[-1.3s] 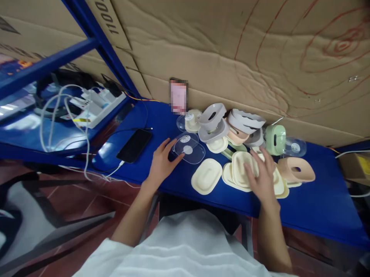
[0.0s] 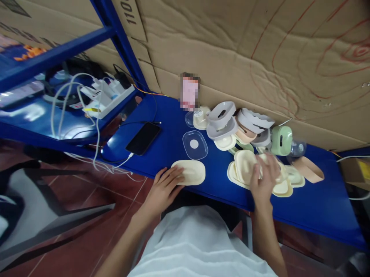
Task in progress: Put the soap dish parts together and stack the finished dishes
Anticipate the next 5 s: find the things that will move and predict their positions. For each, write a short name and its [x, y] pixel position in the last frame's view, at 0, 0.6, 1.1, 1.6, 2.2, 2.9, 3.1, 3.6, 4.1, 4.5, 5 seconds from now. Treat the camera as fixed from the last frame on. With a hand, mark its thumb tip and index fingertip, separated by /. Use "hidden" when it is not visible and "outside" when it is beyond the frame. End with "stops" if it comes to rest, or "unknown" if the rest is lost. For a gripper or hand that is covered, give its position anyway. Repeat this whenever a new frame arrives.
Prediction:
cream soap dish base: [188, 172] [177, 167] [188, 169] hidden hidden hidden hidden hidden hidden hidden hidden
grey slotted soap tray: [223, 129] [222, 131] [214, 153] [185, 162] [189, 164] [187, 163] [177, 166] [180, 166] stops
clear lid with sticker: [195, 144] [195, 144] [195, 144] [195, 144] [195, 144] [195, 144] [195, 144] [196, 155] [183, 161] stops
left hand: [181, 185]/[185, 181] [169, 182]/[174, 177] [178, 180]/[181, 165] [174, 178]/[179, 166] [176, 177]/[183, 170] [175, 176]/[180, 170] [168, 178]/[171, 171] [173, 177]/[172, 161] [175, 176]/[176, 165] stops

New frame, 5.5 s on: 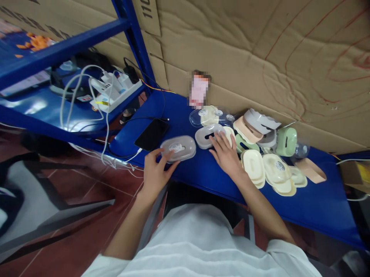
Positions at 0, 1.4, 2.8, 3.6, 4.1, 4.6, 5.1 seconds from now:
grey slotted soap tray: [178, 150] [188, 117] stops
clear lid with sticker: [178, 147] [188, 114] stops
cream soap dish base: [228, 136] [202, 175] hidden hidden hidden hidden hidden
grey slotted soap tray: [208, 136] [195, 157] [203, 161] [202, 160] [206, 159] [201, 163] [168, 158]
clear lid with sticker: [198, 117] [198, 117] [200, 118] [202, 156] [206, 155] [202, 159] [167, 155]
left hand: [178, 163]/[175, 152] [181, 173]/[184, 167] [196, 172]/[196, 167] [195, 171]/[195, 152] [197, 171]/[199, 154] [192, 175]/[193, 162] [169, 172]/[159, 163]
right hand: [211, 152]/[205, 141] [207, 193]/[201, 193] [210, 127]/[206, 110] [209, 172]/[207, 158] [214, 171]/[215, 156] [212, 174]/[211, 160] [219, 176]/[214, 164]

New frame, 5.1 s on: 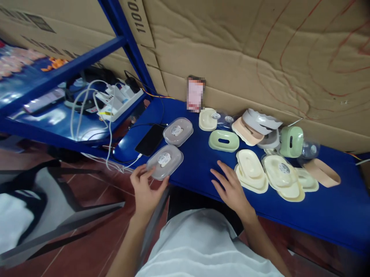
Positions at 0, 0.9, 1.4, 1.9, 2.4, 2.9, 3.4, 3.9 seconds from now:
grey slotted soap tray: [165, 163] [173, 150] stops
clear lid with sticker: [164, 160] [173, 144] stops
cream soap dish base: [250, 165] [236, 174] [205, 168] hidden hidden hidden hidden hidden
green slotted soap tray: [224, 141] [224, 141] [218, 144] [206, 165] [202, 168] [203, 167] [200, 168] [185, 160]
clear lid with sticker: [218, 117] [218, 117] [218, 117] [218, 117] [218, 117] [211, 140] [201, 164] [184, 157]
left hand: [167, 177]/[156, 168] [225, 189]/[235, 183] [197, 179]/[201, 170] [198, 178]/[203, 171] [196, 180]/[199, 173] [198, 179]/[192, 154] [198, 178]/[194, 155] [185, 174]/[171, 155]
right hand: [216, 180]/[209, 168] [247, 192]/[242, 187] [223, 156]/[219, 150] [212, 179]/[205, 173] [216, 130]/[213, 114] [211, 151]/[209, 133] [201, 181]/[195, 163] [211, 167]/[210, 147]

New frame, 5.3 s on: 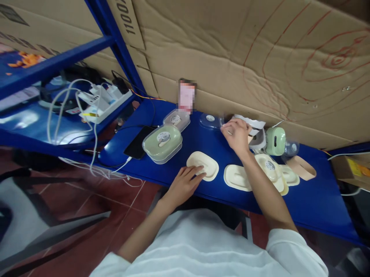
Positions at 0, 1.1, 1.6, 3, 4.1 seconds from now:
cream soap dish base: [203, 165] [199, 172] [199, 172] hidden hidden
grey slotted soap tray: [250, 123] [235, 124] [230, 124] [196, 176] [196, 174]
clear lid with sticker: [231, 131] [221, 155] [221, 155] [221, 155] [197, 172]
clear lid with sticker: [211, 120] [202, 119] [200, 131] stops
left hand: [198, 178]/[205, 174] [191, 181]/[191, 180] [192, 181]/[192, 181] [185, 189]/[191, 182] [190, 185]/[188, 162]
right hand: [223, 127]/[223, 128] [204, 132]/[204, 119] [227, 124]/[230, 119] [202, 188]/[195, 170] [204, 186]/[192, 174]

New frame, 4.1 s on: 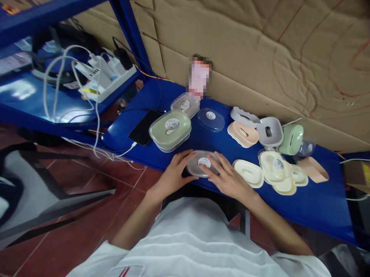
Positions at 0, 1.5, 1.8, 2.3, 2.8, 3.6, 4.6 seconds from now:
grey slotted soap tray: [203, 165] [202, 98] [188, 99] [189, 99] [190, 99] [187, 99] [187, 99]
clear lid with sticker: [203, 162] [200, 91] [186, 92] stops
clear lid with sticker: [211, 119] [222, 148] [223, 148] [221, 148] [221, 148] [211, 152] [206, 150]
peach slotted soap tray: [243, 132] [243, 132] [243, 132] [243, 132] [243, 132] [243, 132] [253, 135]
cream soap dish base: hidden [284, 151] [284, 151] [284, 151] [284, 151] [284, 151] [275, 144]
left hand: [196, 176]/[197, 152] [201, 114]/[189, 92] [189, 107]/[173, 87] [189, 110]/[174, 90] [192, 107]/[176, 84] [208, 165]/[216, 156] [204, 163]/[213, 154]
right hand: [211, 177]/[200, 165] [221, 165]/[217, 154] [221, 165]/[217, 154] [220, 165]/[216, 154] [221, 164]/[216, 153] [248, 142]/[245, 137] [238, 155]/[231, 150]

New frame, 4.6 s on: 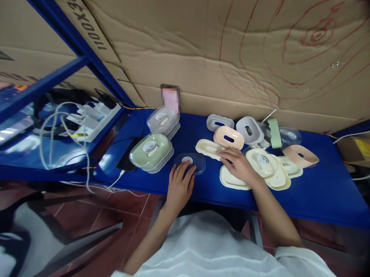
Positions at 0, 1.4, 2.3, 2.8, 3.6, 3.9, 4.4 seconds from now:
clear lid with sticker: [190, 163] [198, 139] [203, 141] [192, 164] [193, 163] [194, 163] [190, 138]
peach slotted soap tray: [229, 138] [200, 170] [196, 170] [194, 167] [194, 167] [194, 167] [191, 142]
left hand: [191, 176]/[197, 165] [190, 183]/[195, 173] [191, 182]/[187, 165] [192, 179]/[180, 157] [190, 178]/[182, 159] stops
right hand: [220, 160]/[213, 157] [212, 181]/[203, 177] [206, 151]/[200, 139] [202, 176]/[188, 171] [207, 174]/[191, 169] [208, 175]/[191, 171] [207, 149]/[192, 142]

